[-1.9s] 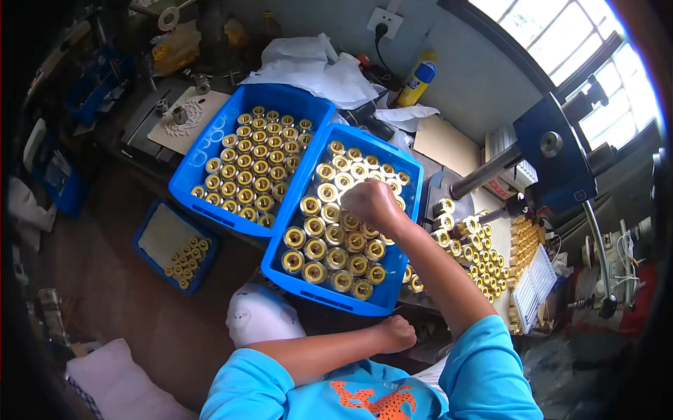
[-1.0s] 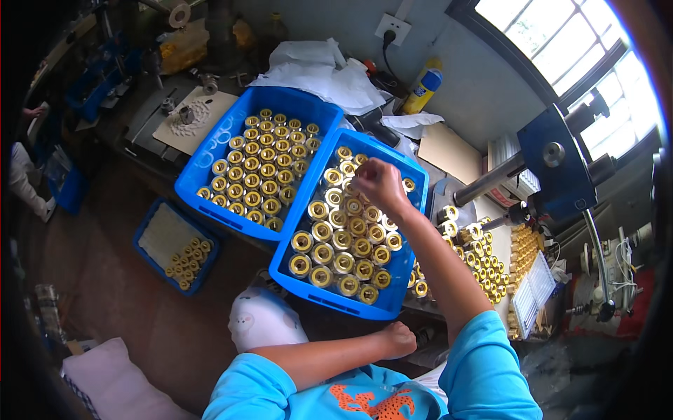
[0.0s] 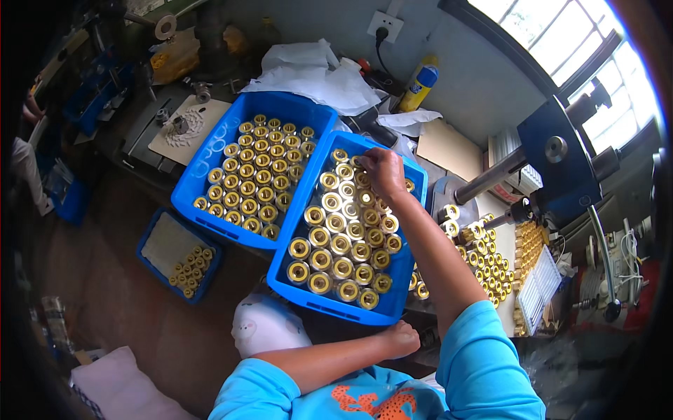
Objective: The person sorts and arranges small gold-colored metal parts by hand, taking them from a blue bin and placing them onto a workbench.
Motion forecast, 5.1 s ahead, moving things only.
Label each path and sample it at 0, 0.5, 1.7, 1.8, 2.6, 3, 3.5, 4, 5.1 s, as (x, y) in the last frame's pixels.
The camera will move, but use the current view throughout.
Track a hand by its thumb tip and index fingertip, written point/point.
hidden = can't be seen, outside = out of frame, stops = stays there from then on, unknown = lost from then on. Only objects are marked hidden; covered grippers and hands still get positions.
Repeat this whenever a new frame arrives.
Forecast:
steel gauge pin: (360, 163) (350, 211) (355, 208) (355, 208) (363, 163) (365, 181) (370, 195) (367, 196) (387, 176)
right hand: (366, 159)/(366, 157) (355, 213)/(357, 208) (360, 211)/(361, 207) (360, 212)/(360, 208) (365, 160)/(368, 160) (371, 173)/(371, 173) (368, 199)/(369, 197) (370, 201)/(370, 197) (395, 177)/(394, 176)

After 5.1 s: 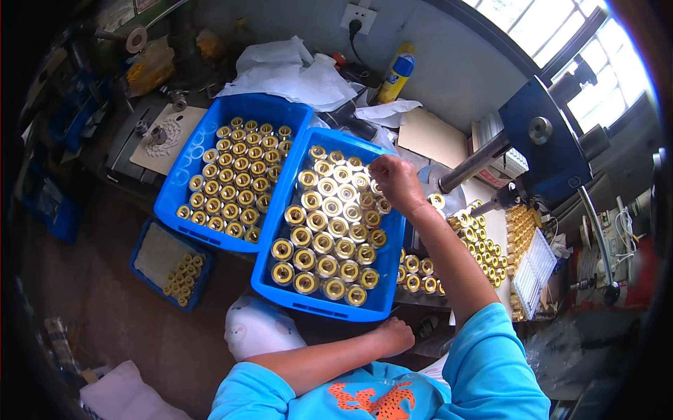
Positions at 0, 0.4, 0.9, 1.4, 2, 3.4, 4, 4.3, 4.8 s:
steel gauge pin: (369, 169) (366, 166) (365, 162) (364, 184) (362, 183) (363, 186) (485, 255) (526, 297) (533, 294)
left hand: (400, 342)/(398, 341) (400, 342)/(398, 340) (403, 342)/(401, 340) (400, 342)/(398, 341) (400, 342)/(398, 340) (398, 341)/(397, 340) (391, 343)/(391, 341) (368, 340)/(371, 337) (360, 354)/(359, 350)
right hand: (377, 170)/(376, 168) (370, 163)/(369, 162) (368, 159)/(369, 158) (371, 182)/(369, 178) (369, 180)/(368, 179) (374, 190)/(364, 184) (486, 264)/(489, 253) (527, 300)/(528, 297) (534, 296)/(538, 290)

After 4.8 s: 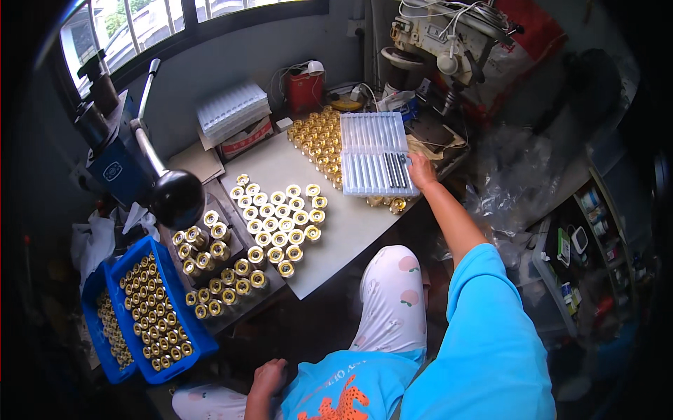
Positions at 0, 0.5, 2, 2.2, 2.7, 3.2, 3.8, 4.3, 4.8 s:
steel gauge pin: hidden hidden (161, 248) (155, 255) (389, 177) (400, 173) hidden hidden hidden
steel gauge pin: hidden hidden hidden hidden hidden hidden (398, 170) (372, 184) (336, 203)
left hand: (285, 369)/(286, 365) (293, 372)/(292, 369) (295, 379)/(295, 373) (297, 376)/(297, 370) (291, 373)/(292, 369) (290, 374)/(292, 367) (292, 373)/(290, 370) (294, 372)/(294, 368) (301, 364)/(303, 360)
right hand: (409, 165)/(408, 155) (410, 154)/(408, 151) (160, 242)/(161, 240) (164, 257)/(163, 257) (388, 186)/(387, 182) (405, 184)/(402, 173) (405, 186)/(402, 171) (390, 178)/(387, 165) (341, 212)/(334, 194)

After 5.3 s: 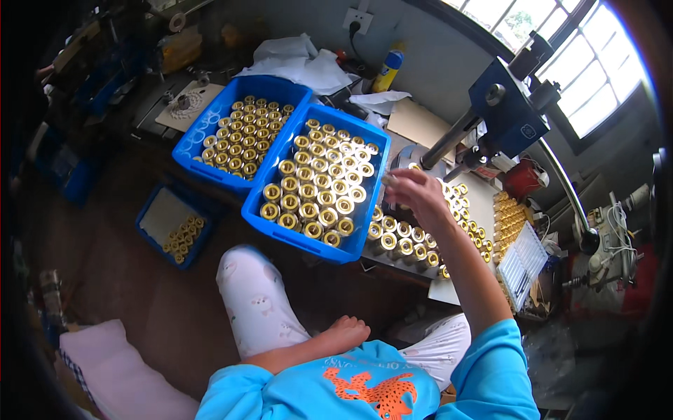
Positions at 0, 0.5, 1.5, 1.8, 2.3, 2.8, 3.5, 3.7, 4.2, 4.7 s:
steel gauge pin: (387, 181) (358, 146) (333, 148) (332, 150) (317, 157) (318, 158) (319, 142) (306, 146) (318, 140) (491, 251)
left hand: (358, 340)/(359, 336) (365, 339)/(364, 335) (365, 341)/(364, 337) (366, 341)/(365, 336) (366, 341)/(364, 336) (365, 340)/(364, 337) (365, 338)/(364, 336) (365, 338)/(364, 336) (364, 342)/(363, 338) (344, 334)/(346, 330)
right hand: (395, 180)/(390, 177) (357, 140)/(364, 147) (335, 145)/(345, 140) (334, 146)/(341, 146) (321, 154)/(324, 151) (321, 154)/(326, 149) (321, 136)/(324, 135) (310, 139)/(314, 137) (322, 141)/(324, 142) (490, 255)/(491, 253)

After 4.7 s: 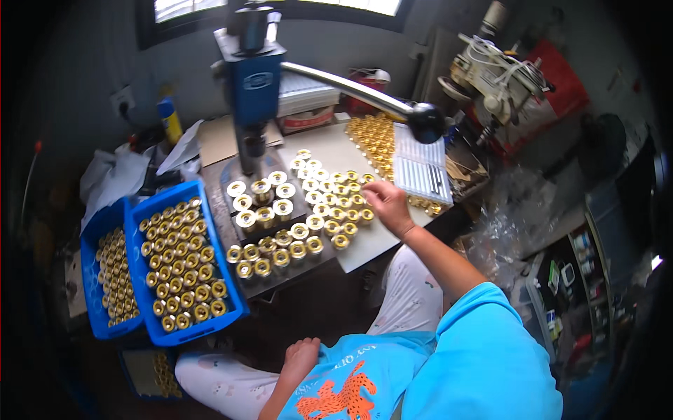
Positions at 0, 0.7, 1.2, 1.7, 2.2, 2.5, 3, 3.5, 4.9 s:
steel gauge pin: (364, 190) (434, 179) hidden hidden hidden hidden hidden hidden hidden
steel gauge pin: hidden hidden (431, 180) (437, 178) (177, 258) (163, 270) (162, 264) (170, 275) (191, 297)
left hand: (316, 352)/(316, 347) (306, 352)/(308, 347) (310, 353)/(310, 350) (324, 348)/(323, 344) (328, 347)/(328, 342) (323, 348)/(323, 343) (331, 344)/(329, 340) stops
right hand: (366, 194)/(366, 191) (438, 184)/(435, 174) (438, 187)/(435, 177) (435, 178)/(437, 169) (182, 264)/(180, 252) (162, 267)/(166, 260) (161, 261)/(164, 255) (171, 273)/(169, 263) (193, 293)/(191, 288)

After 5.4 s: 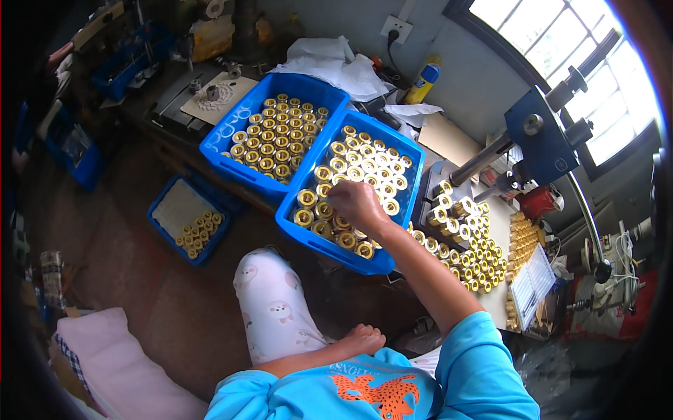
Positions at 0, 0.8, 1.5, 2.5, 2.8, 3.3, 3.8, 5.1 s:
steel gauge pin: (329, 199) (384, 235) (530, 309) hidden hidden hidden hidden hidden
steel gauge pin: hidden hidden hidden (476, 271) (369, 201) (320, 177) (324, 177) (329, 195)
left hand: (376, 347)/(375, 344) (369, 347)/(371, 343) (353, 336)/(353, 334) (370, 346)/(370, 343) (374, 345)/(374, 344) stops
right hand: (334, 200)/(332, 197) (385, 237)/(386, 234) (529, 311)/(533, 306) (477, 276)/(481, 264) (375, 207)/(379, 197) (325, 179)/(329, 173) (326, 177)/(331, 173) (333, 197)/(333, 192)

